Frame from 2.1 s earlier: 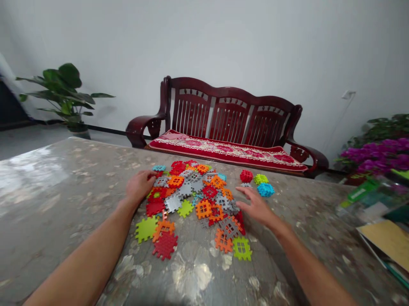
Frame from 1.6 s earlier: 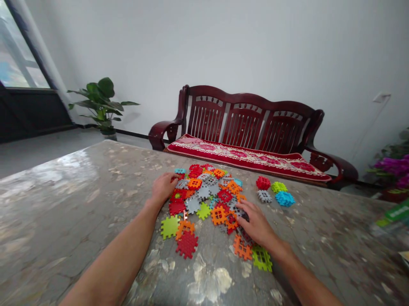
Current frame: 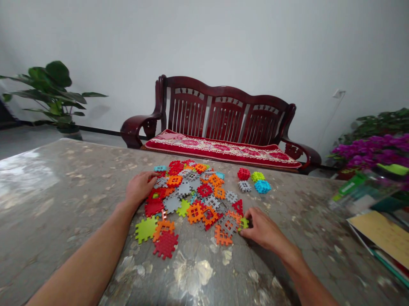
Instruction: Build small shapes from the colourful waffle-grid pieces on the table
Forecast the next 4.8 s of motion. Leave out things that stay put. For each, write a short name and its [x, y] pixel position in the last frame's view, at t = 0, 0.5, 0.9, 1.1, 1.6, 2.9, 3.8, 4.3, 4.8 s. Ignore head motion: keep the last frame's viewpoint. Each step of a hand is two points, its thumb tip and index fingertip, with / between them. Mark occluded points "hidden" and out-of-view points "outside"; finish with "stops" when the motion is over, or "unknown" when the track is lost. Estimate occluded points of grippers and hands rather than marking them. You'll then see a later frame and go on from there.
green window-grid waffle piece: [243, 224] [254, 213] [253, 212] [253, 212] [254, 205] [260, 173] [257, 174] stops
left hand: [156, 177]/[158, 176] [156, 177]/[158, 176] [156, 177]/[158, 176] [156, 177]/[158, 176] [156, 177]/[159, 176] [155, 176]/[157, 176] [156, 176]/[159, 176] [155, 177]/[159, 176] [184, 192]/[185, 172]
right hand: [244, 231]/[246, 223] [267, 218]/[257, 207] [256, 215]/[257, 201] [254, 218]/[254, 200] [253, 210]/[255, 194] [259, 175]/[263, 161] [228, 184]/[226, 177] [215, 197]/[210, 188] [220, 189]/[216, 188]

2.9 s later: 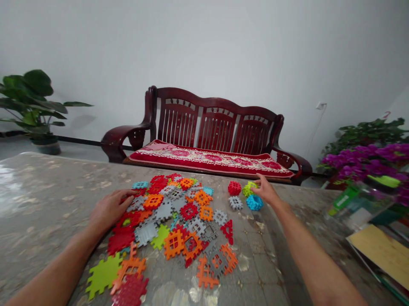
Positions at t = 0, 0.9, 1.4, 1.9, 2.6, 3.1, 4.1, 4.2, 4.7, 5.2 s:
grey solid waffle piece: hidden hidden [159, 211] [159, 211] [140, 196] [126, 189] hidden hidden hidden hidden
left hand: [132, 196]/[136, 195] [132, 196]/[137, 195] [131, 197]/[137, 196] [164, 215]/[167, 190] [145, 204]/[153, 188] [136, 198]/[139, 180] [133, 191]/[133, 203] [130, 188]/[131, 198] [121, 201]/[130, 201] [126, 196]/[134, 198]
right hand: [251, 188]/[254, 174] [215, 202]/[214, 193] [201, 219]/[195, 208] [206, 209]/[203, 208] [205, 213]/[199, 213] stops

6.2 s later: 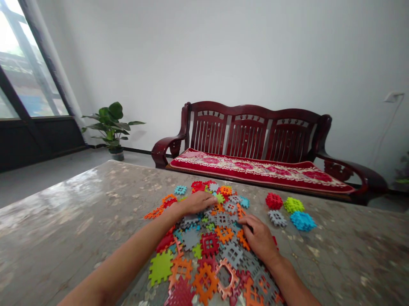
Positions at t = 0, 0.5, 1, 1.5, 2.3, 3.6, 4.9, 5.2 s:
green open-frame waffle piece: hidden hidden hidden [219, 191] [219, 213] [264, 200] [293, 203] [293, 203]
left hand: [215, 200]/[215, 204] [205, 193]/[208, 191] [203, 193]/[203, 194] [216, 198]/[214, 200] [159, 191]/[159, 188] [163, 198]/[165, 197] [163, 197]/[166, 197] [165, 197]/[168, 197]
right hand: [245, 226]/[237, 225] [245, 225]/[237, 225] [245, 226]/[237, 225] [245, 226]/[237, 225] [244, 223]/[237, 219] [266, 208]/[265, 192] [268, 209]/[260, 199] [230, 218]/[227, 199]

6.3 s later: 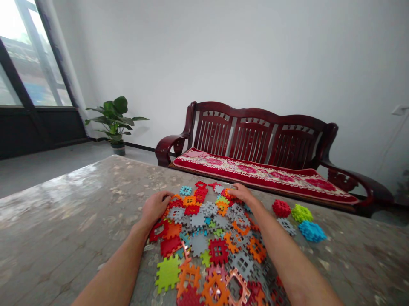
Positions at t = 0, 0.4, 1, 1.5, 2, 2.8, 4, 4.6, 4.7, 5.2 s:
green open-frame waffle piece: [224, 201] [224, 192] [220, 209] [220, 211] [232, 228] [252, 217] [253, 222] [283, 224] [288, 228] [311, 248]
left hand: [169, 197]/[173, 197] [169, 197]/[173, 197] [175, 197]/[177, 198] [185, 200]/[188, 201] [186, 202]/[189, 200] [195, 205]/[197, 199] [197, 207]/[197, 203] stops

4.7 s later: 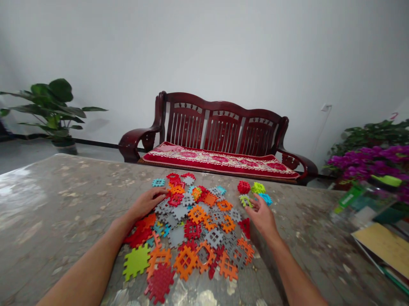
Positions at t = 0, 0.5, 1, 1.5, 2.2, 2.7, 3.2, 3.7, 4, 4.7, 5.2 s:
green open-frame waffle piece: [246, 201] [261, 213] [264, 216] [265, 214] [267, 217] stops
left hand: [168, 196]/[169, 195] [168, 196]/[169, 194] [167, 196]/[168, 194] [167, 196]/[169, 195] [168, 195]/[168, 194] [160, 190]/[162, 188] [156, 190]/[158, 188] [156, 191]/[159, 190] [158, 190]/[160, 190] stops
right hand: [246, 206]/[252, 194] [262, 216]/[270, 202] [262, 218]/[270, 205] [260, 214]/[261, 206] [236, 215]/[234, 206] [222, 219]/[221, 208] [220, 227]/[216, 215] [223, 215]/[222, 204] [228, 215]/[223, 205] [227, 220]/[223, 209] [227, 210]/[225, 202]

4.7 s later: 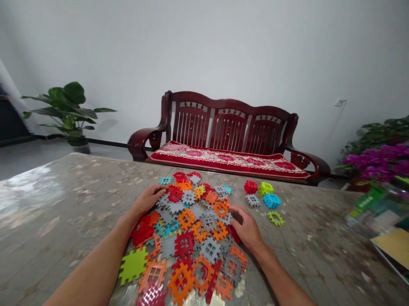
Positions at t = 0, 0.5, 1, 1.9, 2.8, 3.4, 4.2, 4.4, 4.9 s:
grey window-grid waffle piece: [220, 191] [220, 191] [221, 189] [249, 195] [254, 199] [249, 201] [254, 198] stops
right hand: [234, 220]/[229, 209] [234, 210]/[231, 201] [221, 192]/[222, 184] [247, 199]/[253, 190] [252, 203]/[262, 194] [247, 202]/[246, 194] [238, 202]/[234, 199] [237, 203]/[233, 199] [224, 193]/[220, 186]

